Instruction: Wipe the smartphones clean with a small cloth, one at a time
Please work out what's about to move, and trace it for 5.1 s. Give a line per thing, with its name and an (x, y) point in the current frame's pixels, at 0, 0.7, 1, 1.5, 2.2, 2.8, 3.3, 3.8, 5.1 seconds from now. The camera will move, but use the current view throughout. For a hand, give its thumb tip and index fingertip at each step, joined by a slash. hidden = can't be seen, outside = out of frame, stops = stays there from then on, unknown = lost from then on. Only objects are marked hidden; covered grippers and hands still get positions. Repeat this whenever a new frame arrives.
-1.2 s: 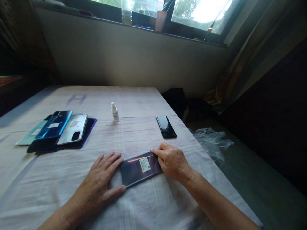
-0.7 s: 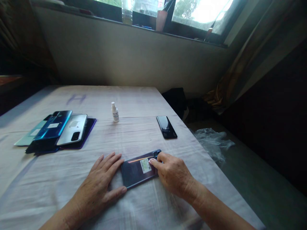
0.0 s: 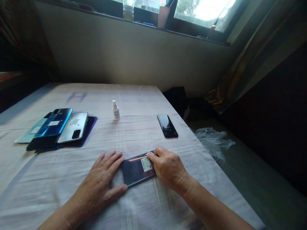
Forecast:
silver-blue smartphone with sticker: (144, 167) (144, 167) (144, 167) (144, 167) (148, 162) (143, 138) (149, 124) (155, 124) (157, 126)
white smartphone with black screen: (74, 127) (74, 127) (74, 127) (74, 127) (74, 127) (74, 127) (74, 127) (74, 127) (76, 134)
small pink cloth: (148, 154) (154, 156) (155, 155) (155, 155) (166, 152) (172, 151) stops
right hand: (154, 159)/(148, 158) (161, 163)/(152, 157) (163, 162)/(154, 155) (162, 161)/(153, 155) (176, 161)/(164, 152) (178, 155)/(171, 153) (178, 157)/(170, 151) stops

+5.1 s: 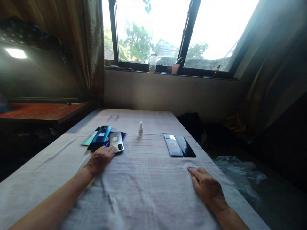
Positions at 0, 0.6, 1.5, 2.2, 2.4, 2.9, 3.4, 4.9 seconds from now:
white smartphone with black screen: (117, 142) (155, 161) (151, 177) stops
small white spray bottle: (141, 130) (141, 130) (141, 130) (155, 146) (153, 146) (155, 145) hidden hidden
small pink cloth: (189, 169) (187, 168) hidden (177, 163) (172, 155) (165, 153) stops
left hand: (116, 154)/(116, 151) (146, 154)/(144, 155) (139, 130)/(138, 127) (155, 152)/(155, 137) (153, 150)/(155, 137) (153, 150)/(158, 138) (152, 149)/(158, 139) (150, 150)/(156, 140)

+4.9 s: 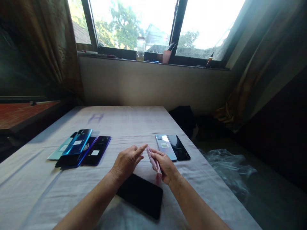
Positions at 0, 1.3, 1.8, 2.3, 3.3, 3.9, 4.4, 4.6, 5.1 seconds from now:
small white spray bottle: hidden (67, 172) (96, 145) (114, 124) (117, 125) stops
small pink cloth: (155, 165) (169, 180) (170, 182) (170, 183) (172, 185) (158, 175) (158, 184) (156, 179) (157, 181)
left hand: (139, 157)/(146, 145) (69, 172)/(64, 165) (100, 145)/(96, 141) (117, 124)/(114, 121) (123, 200)/(130, 171) (110, 216)/(118, 184) (113, 219)/(120, 185) (113, 219)/(121, 185) (128, 225)/(136, 225)
right hand: (147, 153)/(146, 150) (160, 165)/(158, 160) (159, 168)/(156, 163) unknown

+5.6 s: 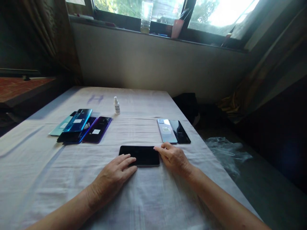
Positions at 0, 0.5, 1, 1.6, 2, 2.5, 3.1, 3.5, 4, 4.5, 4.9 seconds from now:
left hand: (130, 171)/(137, 171) (152, 192)/(155, 173) (152, 194)/(156, 175) (153, 195)/(155, 176) (154, 194)/(155, 176) (155, 195)/(156, 176) (157, 194)/(156, 176) (157, 194)/(156, 176) (156, 195)/(156, 176) (156, 196)/(156, 176) (152, 182)/(155, 176)

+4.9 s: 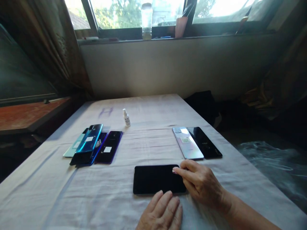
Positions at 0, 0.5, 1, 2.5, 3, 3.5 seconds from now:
left hand: (179, 217)/(181, 206) outside/(181, 206) outside/(182, 206) unknown

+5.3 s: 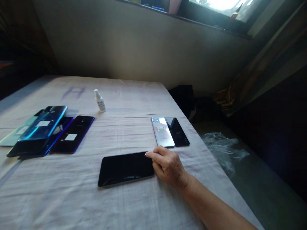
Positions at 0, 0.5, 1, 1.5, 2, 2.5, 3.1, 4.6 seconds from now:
small pink cloth: (147, 154) (147, 154) (148, 156) (149, 160) (148, 156) (147, 158) (149, 164) (152, 172)
right hand: (154, 158)/(144, 155) (154, 158)/(145, 155) (156, 161)/(146, 157) (156, 163)/(146, 159) (156, 162)/(146, 157) (155, 163)/(144, 158) (157, 168)/(146, 165) (163, 174)/(149, 173)

